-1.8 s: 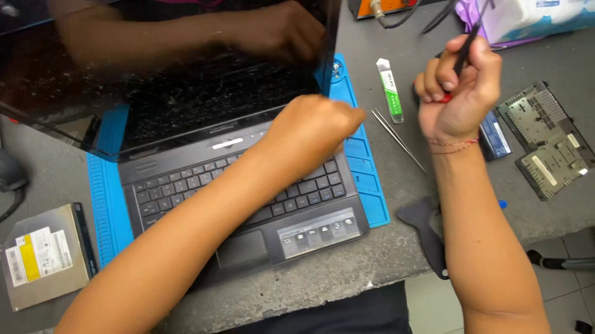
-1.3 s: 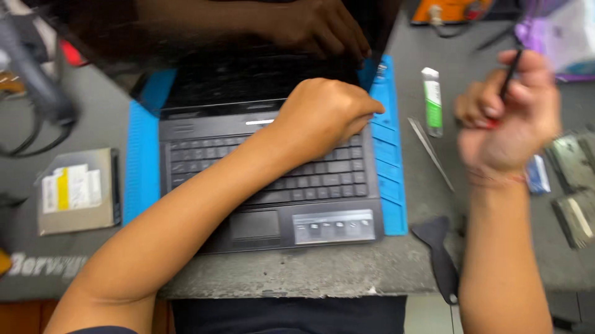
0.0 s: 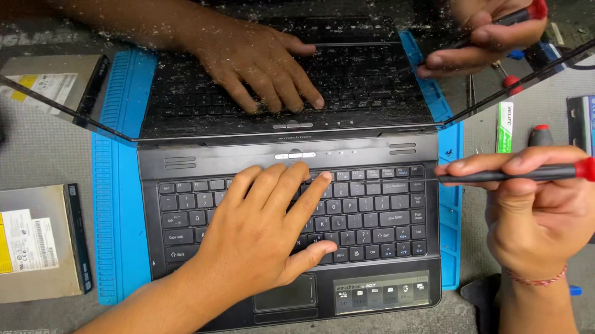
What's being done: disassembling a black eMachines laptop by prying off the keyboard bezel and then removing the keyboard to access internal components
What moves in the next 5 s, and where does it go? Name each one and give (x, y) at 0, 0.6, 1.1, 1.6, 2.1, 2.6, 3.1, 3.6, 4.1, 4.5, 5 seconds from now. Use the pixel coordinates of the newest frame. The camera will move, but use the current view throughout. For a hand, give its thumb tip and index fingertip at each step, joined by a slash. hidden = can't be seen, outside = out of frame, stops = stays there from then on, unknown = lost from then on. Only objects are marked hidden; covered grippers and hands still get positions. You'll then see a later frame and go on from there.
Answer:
thin black screwdriver with red cap: (493, 176) (485, 186) (469, 222) (473, 156) (468, 165) (496, 157) (450, 156) (450, 152) (460, 154) (477, 177) (404, 153)
left hand: (337, 246)/(322, 176) (339, 247)/(324, 177) (339, 246)/(325, 175) (348, 250)/(326, 172) (352, 244)/(328, 174) (347, 246)/(326, 176) stops
right hand: (526, 179)/(521, 169) (509, 193)/(518, 185) (496, 250)/(475, 243) (489, 151)/(493, 155) (484, 153)/(496, 160) (475, 158)/(541, 146) (520, 157)/(461, 146) (452, 155)/(444, 145) (463, 159)/(469, 141) (512, 171)/(462, 157) (431, 143)/(468, 144)

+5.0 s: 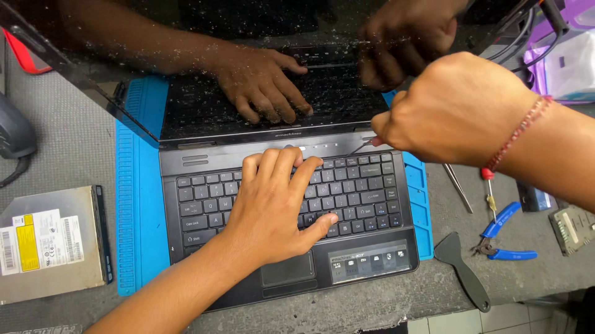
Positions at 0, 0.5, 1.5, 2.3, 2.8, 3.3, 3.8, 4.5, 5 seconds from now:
thin black screwdriver with red cap: (374, 141) (377, 141) (377, 137) (375, 143) (376, 141) (377, 148) (375, 146) (366, 153) (398, 135)
small black keycap: (352, 161) (352, 161) (352, 161) (352, 161) (352, 161) (352, 161) (352, 161) (333, 166) (317, 161)
left hand: (335, 218)/(319, 163) (335, 219)/(319, 164) (298, 36)/outside (326, 70)/outside (323, 71)/outside (330, 77)/outside (338, 77)/outside (338, 75)/outside (319, 85)/(328, 61)
right hand: (393, 131)/(419, 130) (399, 131)/(407, 123) (380, 138)/(404, 124) (376, 145)/(416, 144) (379, 142)/(412, 130) (377, 147)/(416, 136) (375, 148)/(411, 139) (366, 152)/(412, 147) (398, 142)/(432, 137)

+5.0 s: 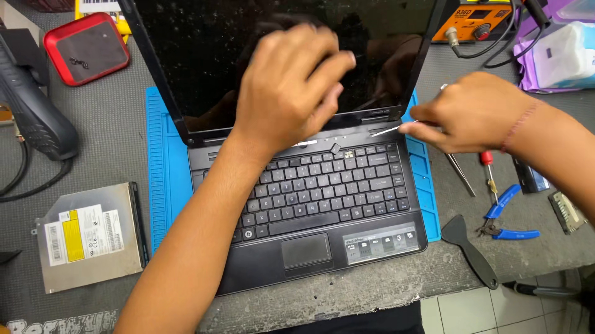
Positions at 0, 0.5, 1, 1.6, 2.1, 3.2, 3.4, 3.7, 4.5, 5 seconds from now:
thin black screwdriver with red cap: (404, 126) (447, 91) (426, 97) (419, 100) (407, 96) (392, 132) (392, 131) (485, 111) (454, 190) (454, 190)
green and white flat pry blade: (474, 98) (474, 98) (474, 98) (474, 98) (474, 98) (474, 98) (474, 98) (474, 98) (456, 98) (364, 144)
small black keycap: (336, 148) (340, 147) hidden hidden (141, 158) (150, 147) stops
left hand: (335, 82)/(343, 60) (328, 153)/(328, 145) (289, 160)/(291, 156) (283, 159)/(286, 158) (131, 153)/(145, 146) (350, 177)/(339, 149) (349, 176)/(339, 150) (352, 173)/(344, 149) (346, 166)/(340, 152) (345, 165)/(335, 153)
right hand: (405, 132)/(436, 127) (442, 90)/(421, 117) (424, 96)/(402, 120) (416, 96)/(398, 122) (418, 98)/(406, 105) (398, 126)/(394, 126) (406, 127)/(397, 131) (483, 120)/(479, 114) (455, 106)/(453, 96) (380, 137)/(381, 142)

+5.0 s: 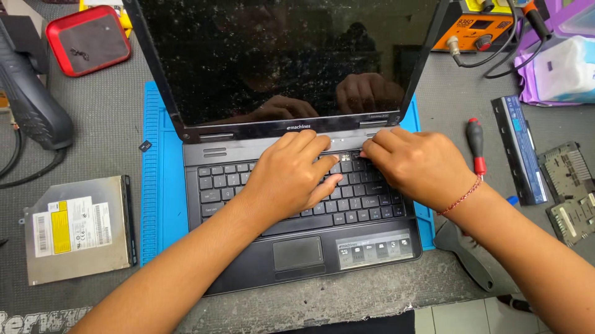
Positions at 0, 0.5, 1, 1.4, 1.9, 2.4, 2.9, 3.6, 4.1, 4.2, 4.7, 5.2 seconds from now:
green and white flat pry blade: (357, 152) (349, 154) (344, 150) (344, 149) (343, 159) (337, 162) (335, 157) (333, 160) (333, 159) (333, 160) (333, 165) (330, 172)
left hand: (340, 172)/(331, 160) (338, 174)/(330, 159) (338, 173)/(330, 160) (339, 171)/(330, 159) (338, 170)/(330, 160) (337, 172)/(328, 162) (337, 172)/(328, 161) (331, 170)/(330, 159) stops
right hand: (376, 146)/(378, 152) (371, 149)/(376, 152) (358, 144)/(369, 148) (354, 145)/(370, 148) (370, 145)/(368, 143) (368, 145)/(368, 144) (352, 148)/(368, 149) (347, 151)/(379, 153) (349, 149)/(380, 155) (350, 148)/(377, 154) (375, 147)/(372, 149) (368, 157)/(367, 158)

